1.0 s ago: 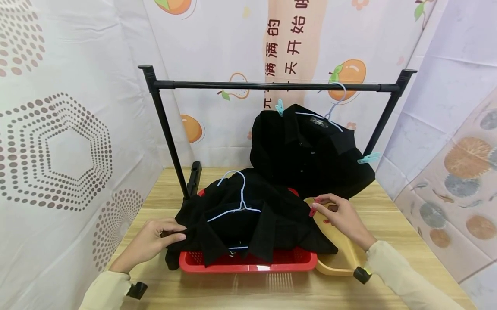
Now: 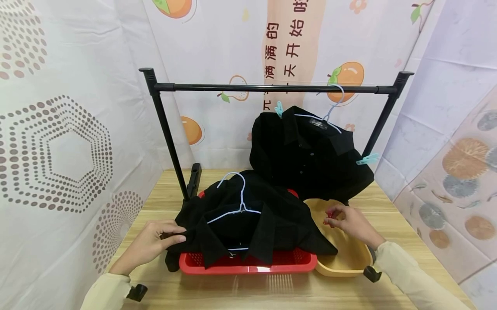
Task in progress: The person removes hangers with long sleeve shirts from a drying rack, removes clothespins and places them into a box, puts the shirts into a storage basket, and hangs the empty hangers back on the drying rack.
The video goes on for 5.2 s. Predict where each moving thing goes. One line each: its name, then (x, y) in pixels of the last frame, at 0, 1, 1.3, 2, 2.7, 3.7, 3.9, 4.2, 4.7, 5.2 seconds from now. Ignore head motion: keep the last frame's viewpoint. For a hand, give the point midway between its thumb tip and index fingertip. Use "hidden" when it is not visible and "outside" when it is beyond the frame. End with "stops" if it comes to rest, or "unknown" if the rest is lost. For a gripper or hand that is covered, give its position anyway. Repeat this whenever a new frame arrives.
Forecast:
red clothespin: (331, 216) (334, 227) (335, 228) (333, 230) hidden hidden hidden hidden hidden hidden
light blue wire hanger: (242, 217) (242, 217) (242, 217) (242, 217) (242, 217) (242, 216) (241, 214) (237, 211) (231, 209) (223, 208)
left hand: (182, 238) (183, 238) (183, 238) (182, 238) (182, 238) (182, 236) (183, 233) (189, 229) (200, 218) (210, 212)
right hand: (326, 219) (330, 234) (331, 236) (331, 236) (316, 224) (307, 235) (306, 233) (305, 229) (300, 226) (292, 224)

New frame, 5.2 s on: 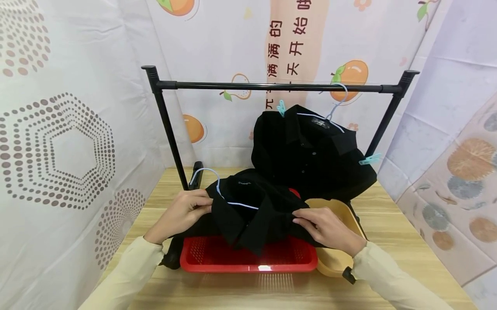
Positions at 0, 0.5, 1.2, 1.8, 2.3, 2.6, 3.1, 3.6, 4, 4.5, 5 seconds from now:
black long sleeve shirt: (252, 212) (252, 211) (251, 211) (248, 209) (246, 206) stops
light blue wire hanger: (224, 207) (218, 206) (213, 205) (211, 204) stops
left hand: (211, 211) (204, 208) (196, 207) (191, 208) (195, 206) stops
right hand: (294, 224) (293, 226) (294, 216) (294, 212) (294, 211) (287, 211) (282, 209) (289, 206) (292, 203) (286, 205) (288, 205)

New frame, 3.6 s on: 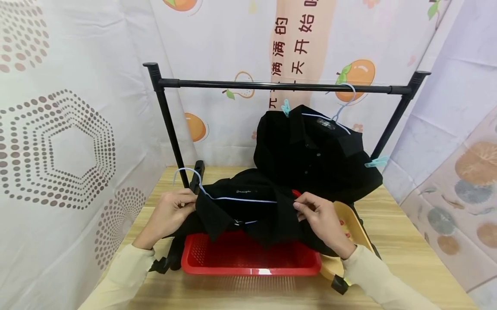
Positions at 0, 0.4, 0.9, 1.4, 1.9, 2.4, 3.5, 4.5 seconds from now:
left hand: (196, 207) (196, 206) (195, 205) (195, 204) (197, 206) (193, 202) (190, 199) (190, 198)

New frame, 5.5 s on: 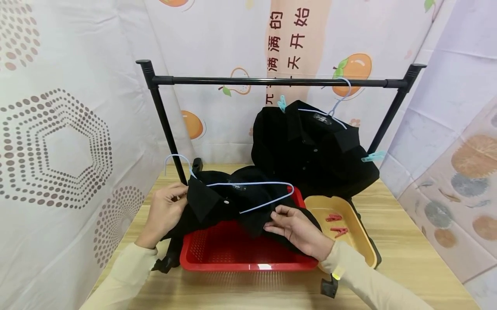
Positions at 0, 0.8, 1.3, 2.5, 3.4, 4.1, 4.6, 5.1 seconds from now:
black long sleeve shirt: (242, 205) (243, 209) (244, 210) (245, 213) (248, 215) stops
light blue wire hanger: (206, 191) (211, 197) (211, 199) (216, 204) (230, 198) (250, 189) (259, 187) (265, 187)
left hand: (189, 195) (195, 198) (193, 199) (197, 201) (199, 204) (193, 207) stops
right hand: (270, 218) (265, 227) (271, 225) (271, 212) (291, 203) (309, 197) (318, 194) (325, 194)

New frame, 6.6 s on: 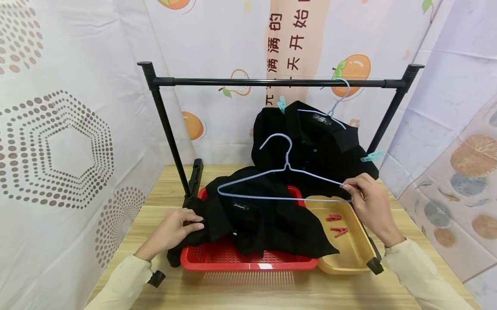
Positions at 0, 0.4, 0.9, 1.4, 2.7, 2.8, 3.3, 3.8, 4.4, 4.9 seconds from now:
light blue wire hanger: (287, 177) (288, 172) (288, 172) (292, 170) (355, 140) (365, 139) (407, 136) (430, 143) (459, 142) (446, 142)
left hand: (201, 227) (203, 237) (189, 227) (185, 237) stops
right hand: (346, 187) (345, 188) (343, 189) (348, 188) (415, 175) (425, 175) (463, 180) (489, 186) outside (492, 191)

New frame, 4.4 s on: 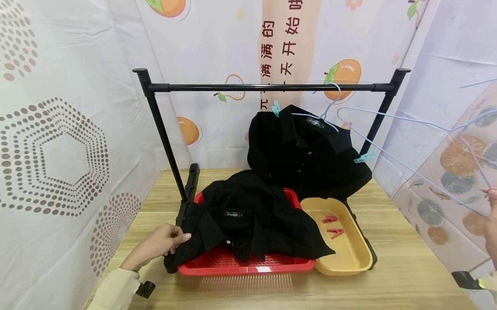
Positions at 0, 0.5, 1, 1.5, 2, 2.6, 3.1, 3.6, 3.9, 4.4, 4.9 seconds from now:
light blue wire hanger: (446, 142) (434, 143) (404, 134) (386, 119) (367, 124) (361, 129) (359, 130) stops
left hand: (183, 243) (183, 243) (182, 243) (182, 243) (182, 243) (181, 244) (182, 244) (177, 244) (178, 242) (183, 239) (177, 232)
right hand: (492, 191) (479, 189) (459, 175) (447, 157) (430, 154) (423, 159) (422, 162) (388, 175) (343, 203) (309, 234) (310, 233)

